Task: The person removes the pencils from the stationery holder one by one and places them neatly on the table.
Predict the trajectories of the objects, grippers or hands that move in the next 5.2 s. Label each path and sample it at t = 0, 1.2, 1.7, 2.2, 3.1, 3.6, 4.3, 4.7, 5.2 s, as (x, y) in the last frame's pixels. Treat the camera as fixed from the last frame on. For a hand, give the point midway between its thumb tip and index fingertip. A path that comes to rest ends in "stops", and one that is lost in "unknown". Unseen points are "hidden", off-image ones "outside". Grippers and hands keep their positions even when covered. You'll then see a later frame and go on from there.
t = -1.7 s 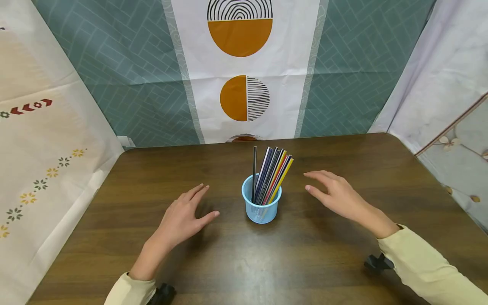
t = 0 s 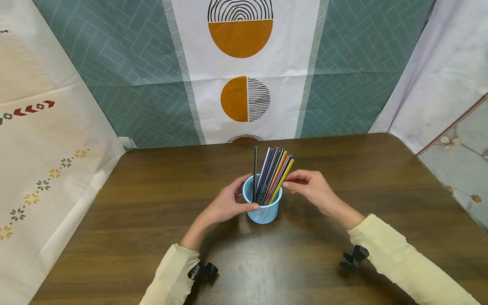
yellow pencil: (278, 186) (280, 184) (283, 181) (284, 173) (286, 158) (295, 151) (299, 168) (300, 173) (299, 179)
right hand: (282, 184) (280, 182) (282, 178) (282, 171) (285, 151) (292, 142) (295, 155) (297, 158) (294, 162)

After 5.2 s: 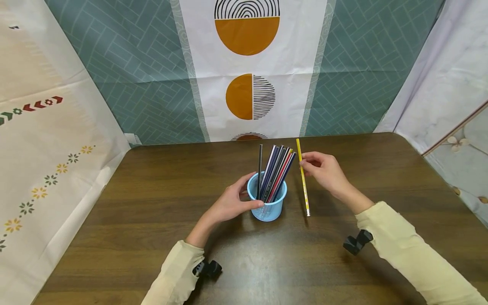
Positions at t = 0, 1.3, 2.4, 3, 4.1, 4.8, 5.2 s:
yellow pencil: (303, 178) (298, 189) stops
right hand: (299, 160) (293, 172) (292, 174) (292, 174) (296, 177) (287, 179) (285, 177)

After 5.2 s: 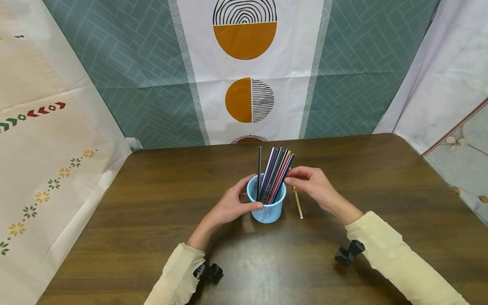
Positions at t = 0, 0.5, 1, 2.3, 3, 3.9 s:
dark blue pencil: (280, 183) (280, 183) (280, 182) (284, 177) (289, 170) (294, 157)
right hand: (284, 179) (283, 179) (282, 179) (285, 173) (289, 168) (293, 152)

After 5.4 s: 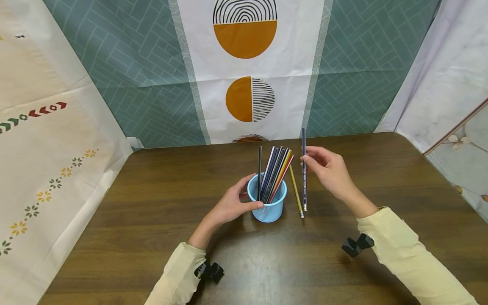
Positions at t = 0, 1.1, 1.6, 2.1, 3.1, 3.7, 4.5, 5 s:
dark blue pencil: (304, 169) (309, 180) (307, 185) (306, 190) (303, 190) stops
right hand: (301, 155) (303, 165) (301, 169) (300, 175) stops

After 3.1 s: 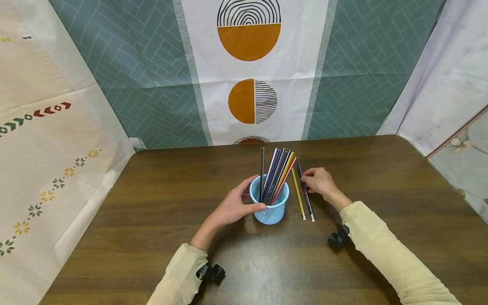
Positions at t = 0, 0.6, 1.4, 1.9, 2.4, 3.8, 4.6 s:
right hand: (301, 177) (300, 178) (301, 177) (301, 175) (292, 177) (283, 181) (284, 178)

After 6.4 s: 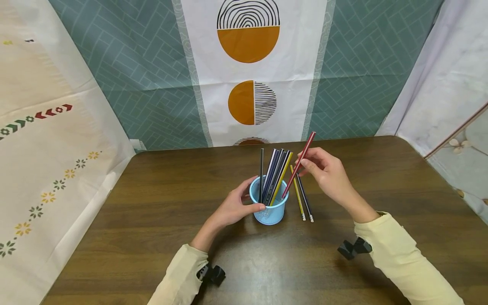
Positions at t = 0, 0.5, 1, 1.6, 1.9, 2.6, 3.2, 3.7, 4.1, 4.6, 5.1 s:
red pencil: (297, 168) (307, 159) (309, 166) (309, 168) (311, 170) (314, 177) (317, 181) (316, 186) (314, 189) (312, 192) (311, 192)
right hand: (299, 160) (308, 153) (310, 155) (310, 157) (309, 157) (311, 163) (313, 165) (310, 171) (307, 174) (304, 177) (304, 178)

